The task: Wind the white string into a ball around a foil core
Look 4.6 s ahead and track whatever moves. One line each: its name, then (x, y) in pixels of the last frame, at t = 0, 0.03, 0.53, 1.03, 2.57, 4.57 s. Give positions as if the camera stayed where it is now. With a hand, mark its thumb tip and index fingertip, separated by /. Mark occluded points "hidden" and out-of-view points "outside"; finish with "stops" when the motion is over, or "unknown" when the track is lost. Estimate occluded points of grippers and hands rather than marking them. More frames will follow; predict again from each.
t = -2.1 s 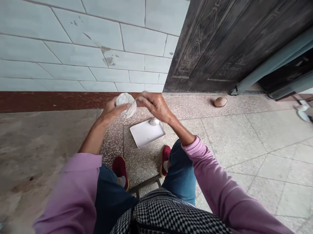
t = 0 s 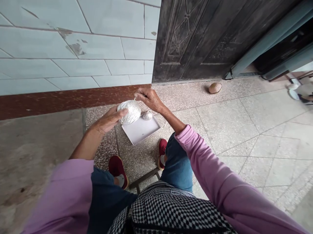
large white string ball: (129, 112) (129, 112) (104, 97) (108, 104) (83, 101) (75, 104)
loose white string strand: hidden hidden hidden hidden (113, 104) (97, 113)
left hand: (130, 111)/(133, 109) (129, 112)/(133, 110) (97, 93)/(103, 91) (117, 106)/(108, 97) (61, 95)/(83, 91) (60, 92)/(71, 100)
right hand: (128, 95)/(138, 100) (128, 95)/(139, 100) (116, 104)/(123, 110) (114, 109)/(120, 115) (113, 106)/(125, 112) unknown

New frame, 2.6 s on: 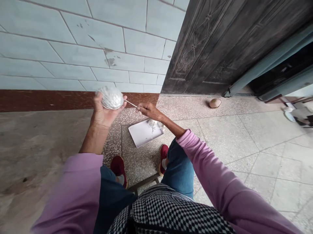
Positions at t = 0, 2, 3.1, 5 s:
large white string ball: (112, 98) (101, 102) (127, 106) (119, 100)
loose white string strand: (132, 104) (115, 111) hidden hidden
left hand: (101, 91)/(111, 92) (94, 91)/(98, 98) (134, 103)/(127, 101) (124, 98)/(116, 95)

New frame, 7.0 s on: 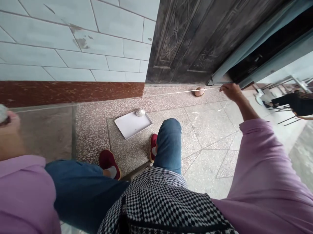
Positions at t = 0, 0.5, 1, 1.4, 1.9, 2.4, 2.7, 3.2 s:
large white string ball: hidden hidden (86, 84) (83, 80) (114, 99) (121, 103) (109, 89) (100, 92)
loose white string strand: (161, 95) (165, 99) (101, 97) (100, 94) (120, 93) hidden hidden hidden
right hand: (223, 88)/(218, 92) (238, 89)/(236, 92) (116, 93)/(122, 95) (90, 101)/(104, 107) (114, 87)/(123, 93) (112, 85)/(123, 93) (112, 93)/(119, 100) (108, 102)/(115, 109)

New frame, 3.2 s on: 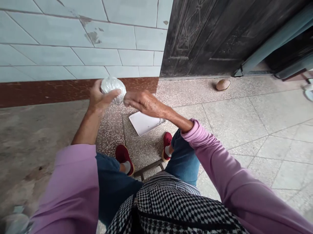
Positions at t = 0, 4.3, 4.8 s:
large white string ball: (113, 90) (134, 86) (141, 118)
loose white string strand: hidden (198, 137) (149, 134)
left hand: (122, 91)/(109, 83) (121, 75)/(137, 76) (136, 107)/(137, 111)
right hand: (119, 101)/(126, 108) (286, 155)/(304, 175) (148, 140)/(149, 146)

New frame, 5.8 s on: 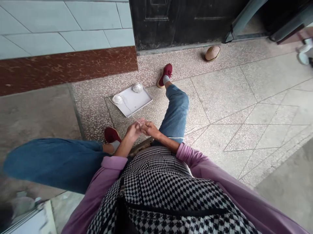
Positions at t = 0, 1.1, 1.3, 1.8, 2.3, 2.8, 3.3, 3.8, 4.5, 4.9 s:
loose white string strand: (133, 117) (145, 118) (146, 132) (129, 117) (97, 122) (121, 118) (126, 118) (116, 123) (112, 126) (116, 120)
left hand: (142, 118)/(141, 119) (147, 127)/(148, 125) (149, 128)/(147, 130) (105, 122)/(106, 129) (81, 124)/(83, 129) (120, 114)/(119, 122) (121, 120)/(121, 125) (109, 111)/(107, 106) (107, 111)/(103, 108) (122, 120)/(116, 107)
right hand: (131, 121)/(140, 129) (141, 101)/(142, 104) (137, 104)/(136, 106) (166, 91)/(164, 93) (159, 99)/(158, 99) (122, 120)/(126, 124) (129, 108)/(136, 115) (113, 131)/(124, 137) (122, 153)/(126, 152) (117, 142)/(126, 144)

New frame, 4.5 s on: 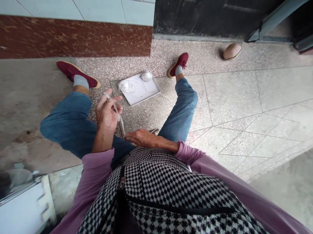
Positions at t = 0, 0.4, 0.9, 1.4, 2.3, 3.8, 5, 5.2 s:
loose white string strand: (118, 114) (124, 108) (122, 108) (132, 113) (127, 100) (100, 51) (123, 67) (128, 71)
left hand: (114, 97)/(111, 93) (129, 109)/(124, 94) (124, 100)/(123, 91) (138, 112)/(136, 101) (129, 103)/(128, 109) (109, 56)/(106, 37) (131, 65)/(136, 59) (131, 68)/(138, 62)
right hand: (125, 143)/(130, 143) (122, 131)/(131, 134) (126, 134)/(133, 137) (131, 113)/(136, 116) (126, 93)/(131, 99) (111, 68)/(116, 75) (129, 57)/(132, 65) (137, 51)/(141, 56)

